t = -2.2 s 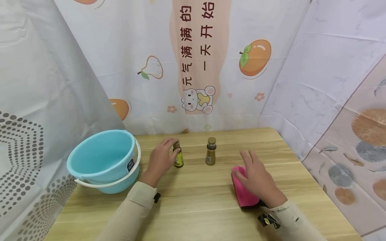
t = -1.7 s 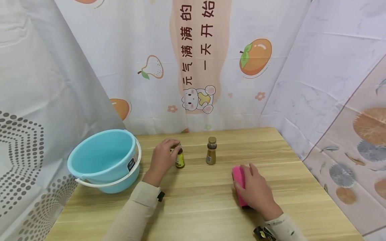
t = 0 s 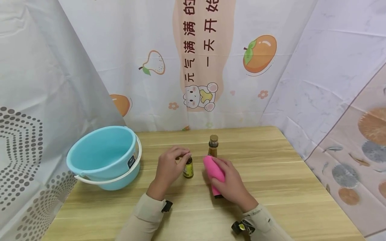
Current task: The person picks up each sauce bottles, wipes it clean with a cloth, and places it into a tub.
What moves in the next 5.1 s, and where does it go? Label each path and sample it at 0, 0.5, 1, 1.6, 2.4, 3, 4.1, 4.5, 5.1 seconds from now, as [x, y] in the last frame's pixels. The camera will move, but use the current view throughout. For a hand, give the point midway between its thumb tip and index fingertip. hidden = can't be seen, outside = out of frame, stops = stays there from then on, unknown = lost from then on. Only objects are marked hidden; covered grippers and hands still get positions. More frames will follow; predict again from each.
pink cloth: [215, 175] [208, 174] [207, 175] [207, 178] [208, 184] [207, 181] stops
right hand: [211, 169] [203, 167] [201, 169] [202, 171] [202, 178] [202, 174] [204, 169] [204, 170] [204, 173]

